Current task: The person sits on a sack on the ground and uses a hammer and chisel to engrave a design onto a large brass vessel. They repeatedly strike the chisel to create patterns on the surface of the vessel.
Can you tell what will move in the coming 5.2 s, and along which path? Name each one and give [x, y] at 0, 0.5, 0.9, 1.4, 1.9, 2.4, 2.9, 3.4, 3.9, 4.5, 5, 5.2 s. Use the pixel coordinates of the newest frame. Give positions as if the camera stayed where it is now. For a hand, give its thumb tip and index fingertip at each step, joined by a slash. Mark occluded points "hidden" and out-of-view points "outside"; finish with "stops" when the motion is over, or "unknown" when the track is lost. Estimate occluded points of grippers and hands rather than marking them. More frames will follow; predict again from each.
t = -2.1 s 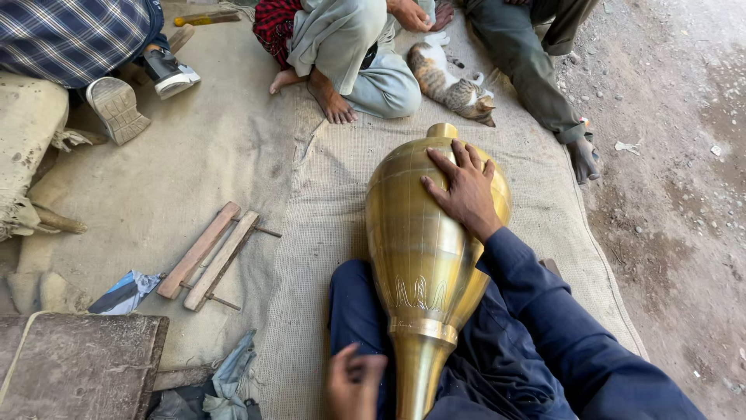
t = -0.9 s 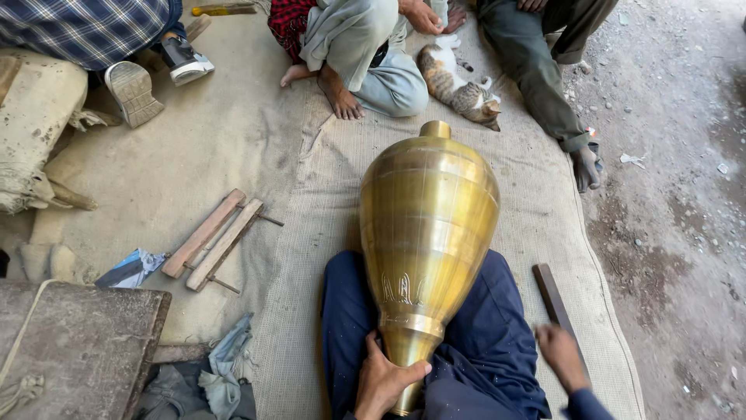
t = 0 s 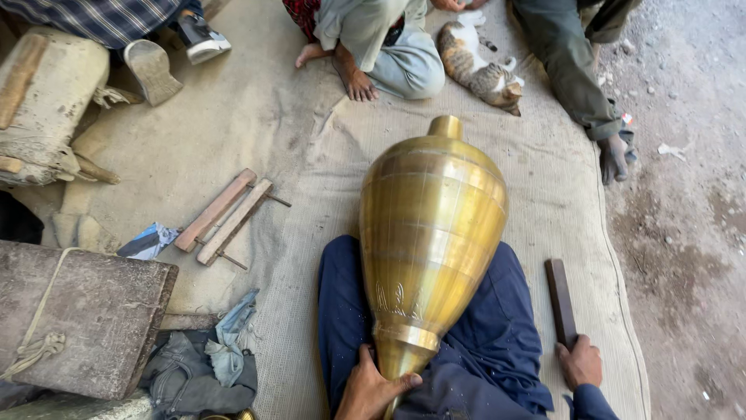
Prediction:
dark wooden mallet stick: [563, 313] [597, 302] [558, 267] [535, 276] [490, 270] [529, 275] [539, 300] [556, 291] [550, 283] [553, 270] [536, 271] [539, 266]
small metal chisel: hidden hidden [387, 284] [389, 288] [388, 295] [412, 286] [423, 278] [429, 281] [415, 282] [398, 285] [416, 282] [416, 283]
left hand: [427, 377]/[372, 342] [350, 293]/[345, 282] [401, 283]/[380, 267] [404, 289]/[380, 270] [406, 286]/[388, 268] [421, 287]/[411, 262] [428, 291]/[433, 259] [431, 295]/[442, 266] [424, 290]/[419, 258] [412, 290]/[397, 274] [424, 295]/[420, 263] [425, 296]/[421, 267]
right hand: [540, 317]/[579, 314] [556, 290]/[569, 289] [534, 306]/[565, 260] [516, 288]/[487, 240] [491, 287]/[425, 255] [515, 304]/[485, 243] [521, 328]/[520, 273] [524, 323]/[544, 269] [516, 305]/[501, 248] [521, 282]/[457, 246] [514, 312]/[504, 258] [513, 307]/[507, 248]

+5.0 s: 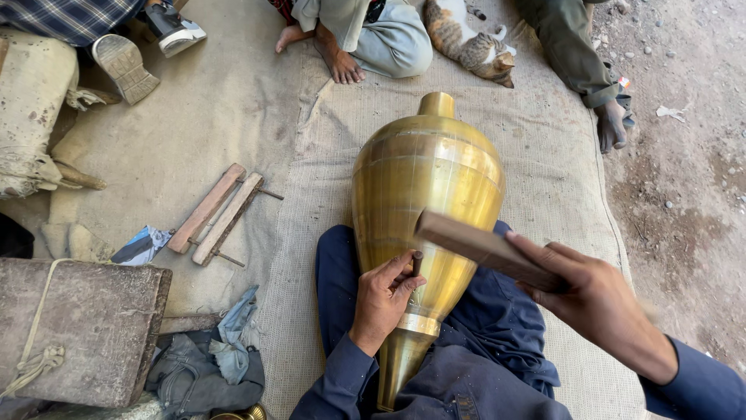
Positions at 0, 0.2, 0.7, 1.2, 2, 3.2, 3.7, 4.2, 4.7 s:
dark wooden mallet stick: [530, 266] [531, 264] [556, 304] hidden hidden hidden hidden [581, 327] [533, 296]
small metal chisel: [415, 268] [415, 269] [335, 263] [347, 267] [348, 266] [348, 265] [349, 267] [346, 275] [418, 244]
left hand: [424, 280]/[417, 249] [425, 281]/[419, 252] [342, 252]/[337, 239] [350, 250]/[353, 248] [352, 258]/[350, 254] [351, 255]/[354, 256] [352, 257]/[353, 256] [357, 264]/[351, 255] [425, 262]/[424, 238]
right hand: [515, 292]/[502, 239] [514, 287]/[505, 228] [523, 291]/[556, 287] [534, 177]/[519, 178] [476, 123]/[485, 117] [499, 278]/[514, 269] [551, 238]/[565, 227] [567, 300]/[587, 313] [498, 304]/[515, 279]

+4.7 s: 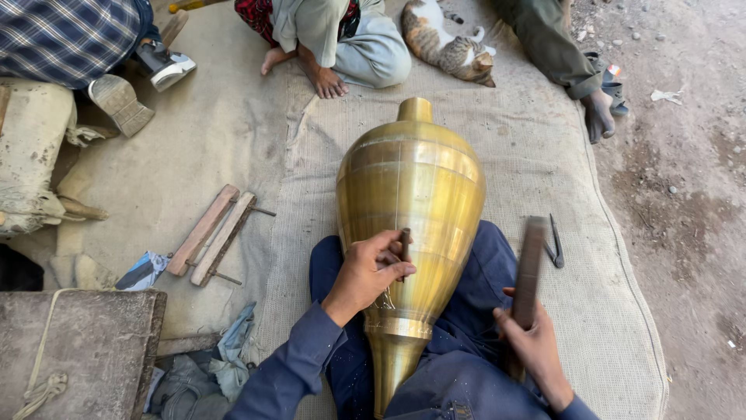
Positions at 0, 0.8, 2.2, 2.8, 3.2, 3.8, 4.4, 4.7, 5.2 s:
dark wooden mallet stick: [526, 294] [543, 307] [527, 277] [515, 269] [514, 269] [516, 274] [521, 282] [528, 298] [530, 291]
small metal chisel: [404, 250] [434, 269] [417, 265] [413, 265] [412, 267] [412, 270] [412, 275] stops
left hand: [412, 268]/[410, 243] [430, 280]/[452, 256] [424, 278]/[424, 247] [422, 276]/[417, 245] [423, 279]/[416, 246] [422, 283]/[415, 252] [422, 286]/[419, 258] stops
right hand: [491, 305]/[508, 278] [514, 324]/[543, 287] [512, 304]/[517, 245] [511, 304]/[506, 239] [510, 305]/[505, 241] [505, 305]/[501, 240] [517, 316]/[511, 254] [518, 321]/[509, 259] [520, 328]/[512, 261]

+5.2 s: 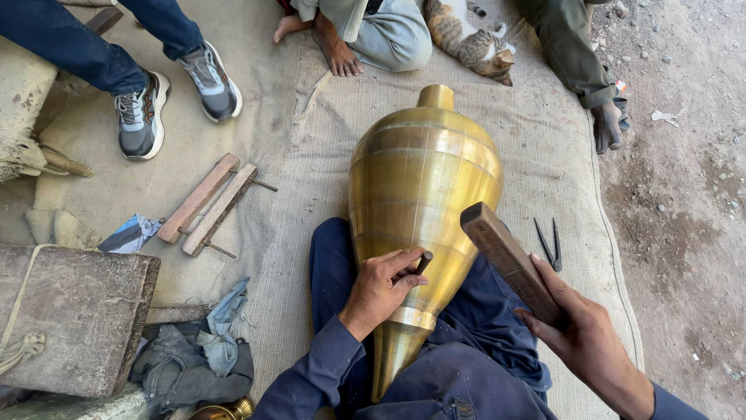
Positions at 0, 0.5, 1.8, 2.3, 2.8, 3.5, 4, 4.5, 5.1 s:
dark wooden mallet stick: [536, 289] [533, 306] [538, 328] [520, 333] [524, 288] [520, 243] [559, 270] [531, 261] [532, 268]
small metal chisel: [420, 266] [422, 271] [426, 284] [426, 289] [399, 256] [408, 250] [417, 252] [421, 251] [423, 256]
left hand: [426, 280]/[426, 251] [426, 284]/[428, 257] [426, 296]/[440, 271] [422, 300]/[438, 279] [414, 260]/[398, 240] [421, 257]/[406, 234] [429, 259]/[417, 229] [432, 264]/[425, 231] [435, 270]/[428, 237]
right hand: [522, 325]/[521, 258] [519, 333]/[529, 271] [513, 351]/[540, 301] [511, 350]/[534, 305] [514, 306]/[516, 254] [515, 274]/[478, 218] [520, 284]/[504, 227] [520, 296]/[518, 233] [516, 299]/[525, 231]

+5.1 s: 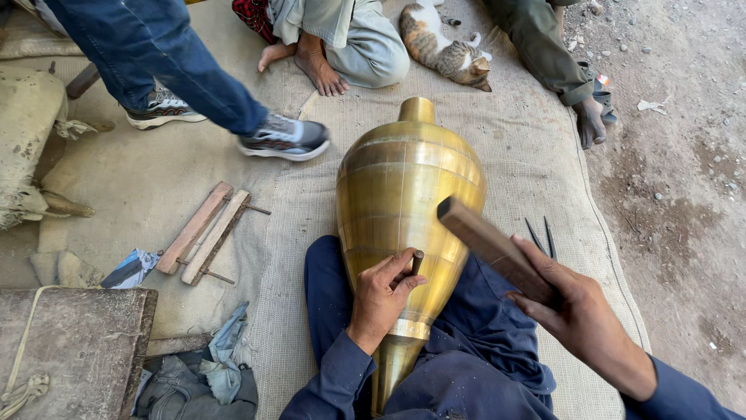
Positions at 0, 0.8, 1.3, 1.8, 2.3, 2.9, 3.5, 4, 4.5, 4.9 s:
dark wooden mallet stick: [519, 270] [525, 281] [526, 289] [529, 295] [524, 290] [520, 292] [536, 305] [511, 307] [537, 307] [505, 293]
small metal chisel: [414, 266] [418, 271] [419, 275] [418, 277] [417, 281] [416, 284] [413, 291] [408, 299] [381, 293] [393, 269]
left hand: [427, 280]/[418, 248] [428, 285]/[422, 254] [428, 289]/[424, 257] [427, 291]/[423, 260] [426, 291]/[420, 262] [426, 295]/[421, 267] [424, 299]/[414, 271] [421, 302]/[409, 277] [398, 294]/[383, 276] [405, 272]/[388, 248]
right hand: [507, 302]/[508, 233] [517, 312]/[517, 250] [515, 320]/[508, 266] [515, 321]/[510, 263] [515, 319]/[511, 257] [513, 319]/[505, 259] [517, 325]/[508, 270] [508, 333]/[494, 273] [517, 323]/[511, 261] [497, 315]/[504, 258]

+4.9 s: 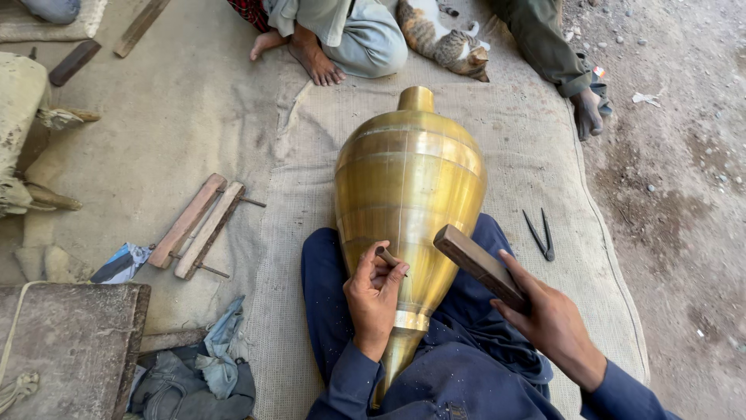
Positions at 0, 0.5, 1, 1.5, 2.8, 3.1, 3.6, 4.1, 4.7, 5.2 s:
dark wooden mallet stick: [504, 285] [508, 254] [536, 266] [517, 258] [524, 266] [533, 285] [522, 278] [520, 287] [522, 281] [515, 295]
small metal chisel: [392, 261] [399, 258] [408, 259] [411, 258] [415, 265] [417, 269] [414, 271] [413, 272] [410, 281] [406, 284]
left hand: [404, 264]/[387, 240] [413, 265]/[397, 240] [419, 267]/[405, 235] [423, 270]/[414, 237] [426, 279]/[420, 247] [425, 282]/[421, 249] [423, 283]/[418, 252] [423, 286]/[418, 254] [421, 290]/[415, 261] [419, 292]/[411, 265]
right hand: [496, 307]/[503, 249] [499, 283]/[473, 220] [505, 282]/[485, 221] [513, 292]/[506, 222] [514, 303]/[509, 242] [515, 307]/[510, 246] [510, 302]/[509, 244] [515, 311]/[498, 255] [515, 311]/[510, 250] [507, 324]/[489, 266]

